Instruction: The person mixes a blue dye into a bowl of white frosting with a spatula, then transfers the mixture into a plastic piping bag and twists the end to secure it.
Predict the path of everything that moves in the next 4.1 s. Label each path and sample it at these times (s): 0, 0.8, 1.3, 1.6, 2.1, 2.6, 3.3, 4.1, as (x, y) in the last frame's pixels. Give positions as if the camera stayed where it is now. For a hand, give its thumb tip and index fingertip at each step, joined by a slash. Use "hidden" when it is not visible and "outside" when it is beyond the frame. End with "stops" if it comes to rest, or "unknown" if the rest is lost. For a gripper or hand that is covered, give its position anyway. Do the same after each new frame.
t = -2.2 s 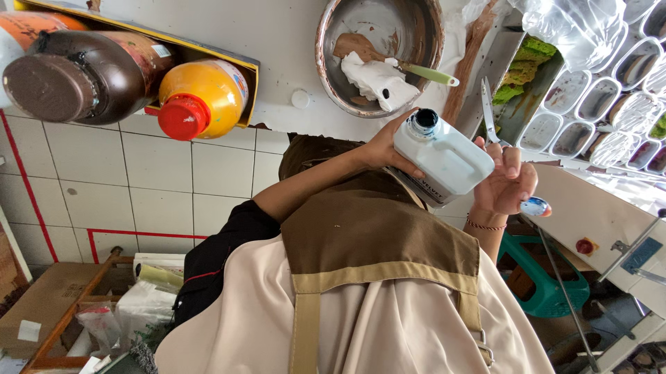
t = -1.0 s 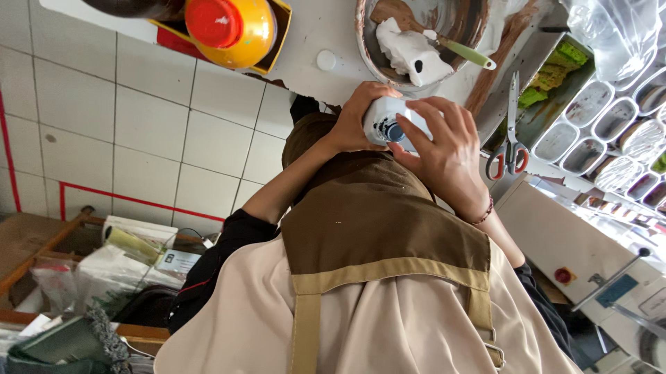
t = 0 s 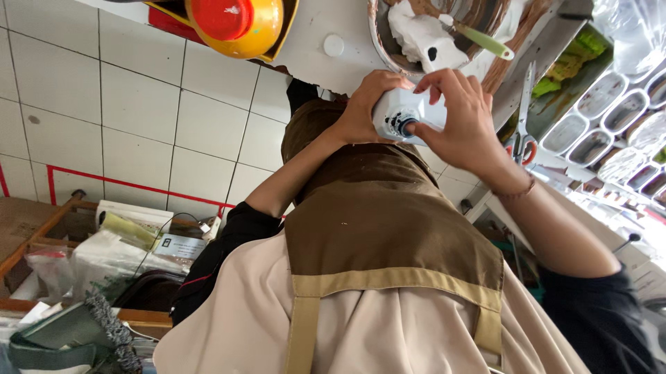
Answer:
white plastic dye jug: (408, 114) (421, 119) (396, 114) (406, 118) (444, 123) (398, 146) outside outside
white screw cap: (333, 45) (371, 83) (407, 120) (419, 127) (442, 141) (406, 52) outside outside
steel mixing bowl: (437, 23) (437, 23) (437, 23) (437, 23) (437, 23) (437, 23) (437, 23) (425, 7)
green-handled spatula: (456, 25) (456, 25) (456, 25) (456, 25) (456, 25) (456, 25) (447, 25) (474, 30)
left hand: (405, 139)/(404, 87) (396, 140)/(398, 84) (400, 134)/(402, 77) (396, 137)/(401, 84) (390, 122)/(394, 77) (387, 146)/(381, 93) outside (351, 3)/(355, 7)
right hand: (411, 128)/(422, 90) (320, 53)/(309, 46) (411, 139)/(390, 118) (404, 135)/(403, 123) (390, 153)/(406, 125) (398, 130)/(417, 124) (478, 49)/(497, 14) (493, 57)/(491, 59)

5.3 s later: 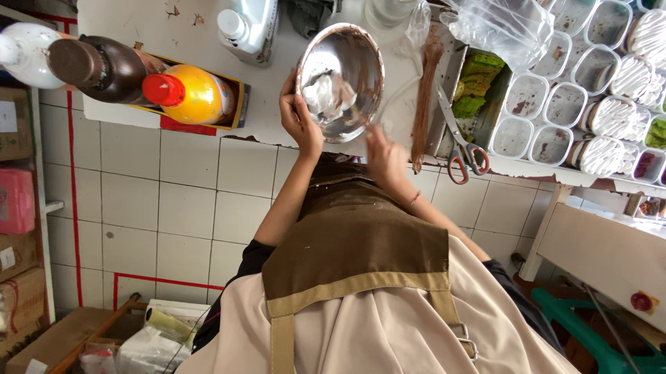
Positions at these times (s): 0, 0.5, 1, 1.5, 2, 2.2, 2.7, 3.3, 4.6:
green-handled spatula: (359, 117) (348, 125) (345, 137) (363, 108) (360, 114) (356, 115) (364, 111) (381, 115) (355, 112)
left hand: (298, 96)/(305, 95) (296, 96)/(303, 95) (291, 89)/(300, 88) (292, 83)/(299, 87) (290, 81)/(298, 83) (293, 83)/(301, 84) (300, 84)/(305, 91) (301, 87)/(304, 95) (289, 82)/(296, 82)
right hand: (368, 136)/(368, 130) (371, 148)/(371, 139) (358, 144)/(355, 143) (370, 131)/(372, 130) (367, 140)/(366, 141) (369, 138)/(368, 140) (371, 131)/(372, 134) (393, 134)/(393, 135) (369, 133)/(368, 135)

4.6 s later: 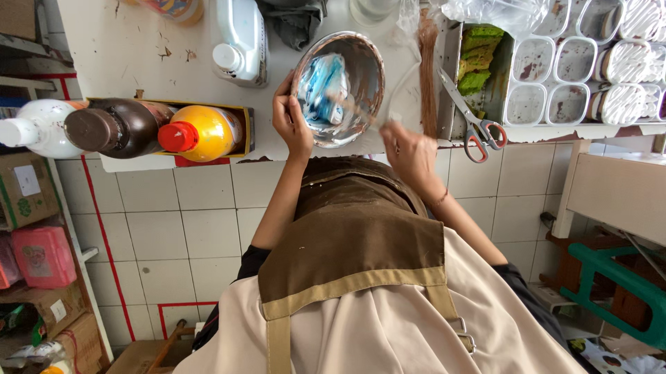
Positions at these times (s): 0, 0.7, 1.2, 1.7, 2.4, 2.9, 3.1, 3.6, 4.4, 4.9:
green-handled spatula: (362, 112) (344, 134) (360, 108) (384, 64) (376, 104) (347, 113) (369, 100) (369, 100) (385, 78) (351, 128)
left hand: (292, 97)/(299, 96) (298, 96)/(304, 100) (305, 95)/(308, 100) (310, 97)/(311, 103) (305, 92)/(309, 100) (296, 89)/(301, 94) (294, 89)/(300, 95) (297, 91)/(302, 95) (302, 91)/(303, 97) (292, 91)/(299, 91)
right hand: (380, 131)/(379, 132) (371, 143)/(373, 142) (375, 117)/(385, 122) (398, 79)/(404, 89) (386, 106)/(386, 109) (359, 124)/(363, 130) (376, 124)/(387, 122) (387, 119)/(388, 123) (402, 98)/(402, 94) (370, 140)/(370, 139)

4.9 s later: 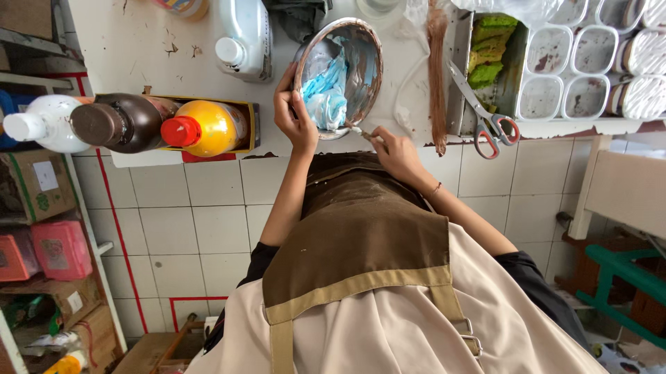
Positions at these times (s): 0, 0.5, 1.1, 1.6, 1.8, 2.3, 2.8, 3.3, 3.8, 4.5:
steel mixing bowl: (338, 78) (335, 80) (339, 81) (347, 85) (338, 84) (341, 84) (350, 88) (347, 86) stops
green-handled spatula: (356, 129) (361, 95) (382, 91) (371, 102) (373, 110) (361, 85) (345, 93) (362, 92) (364, 74) (341, 84)
left hand: (295, 92)/(302, 92) (293, 93)/(300, 99) (296, 93)/(303, 99) (302, 91)/(307, 96) (293, 92)/(298, 97) (294, 87)/(298, 96) (317, 80)/(314, 90) (307, 73)/(305, 85) (314, 66)/(314, 76) (316, 55)/(316, 67)
right hand: (375, 141)/(375, 139) (364, 124)/(363, 125) (398, 115)/(401, 120) (379, 111)/(376, 108) (390, 122)/(384, 122) (372, 94)/(369, 94) (361, 89)/(382, 107) (384, 101)/(392, 111) (387, 81)/(392, 93) (355, 88)/(370, 85)

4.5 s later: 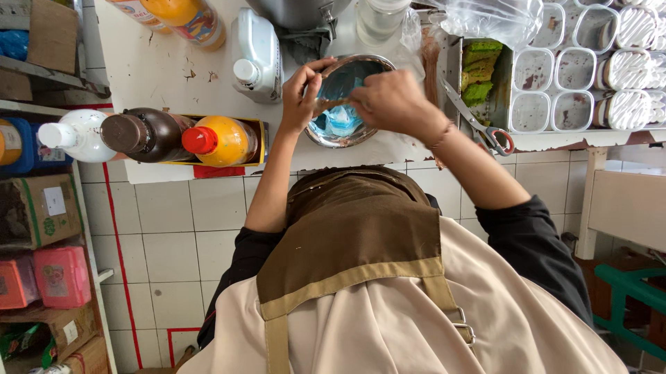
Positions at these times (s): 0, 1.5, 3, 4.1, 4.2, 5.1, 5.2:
green-handled spatula: (341, 101) (388, 92) (381, 125) (380, 109) (374, 116) (362, 112) (387, 93)
left hand: (319, 76)/(319, 86) (327, 85)/(324, 96) (314, 87)/(315, 98) (311, 89)/(312, 100) (312, 89)/(312, 101) (325, 89)/(324, 100) (324, 90)/(324, 100)
right hand: (353, 104)/(367, 102) (407, 98)/(420, 113) (401, 137)/(400, 145) (398, 130)/(398, 134) (387, 131)/(388, 137) (383, 113)/(390, 115) (399, 101)/(405, 102)

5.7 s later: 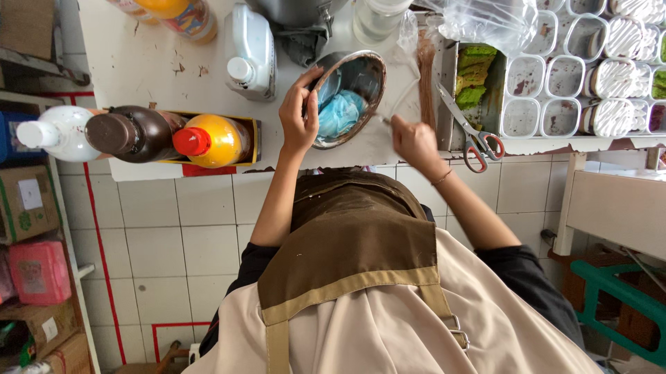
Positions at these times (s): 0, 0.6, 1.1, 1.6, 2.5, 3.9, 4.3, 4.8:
green-handled spatula: (379, 117) (362, 120) (375, 125) (351, 148) (377, 107) (364, 114) (376, 100) (355, 115)
left hand: (313, 90)/(312, 101) (309, 89)/(311, 98) (310, 89)/(311, 101) (306, 89)/(307, 97) (310, 92)/(310, 102) (309, 92)/(310, 102) (319, 92)/(320, 100) (328, 92)/(325, 102)
right hand: (398, 125)/(396, 124) (371, 139)/(369, 145) (391, 139)/(389, 144) (363, 158)/(362, 163) (394, 129)/(399, 135) (379, 135)/(383, 134) (393, 111)/(394, 112) (369, 117)/(371, 119)

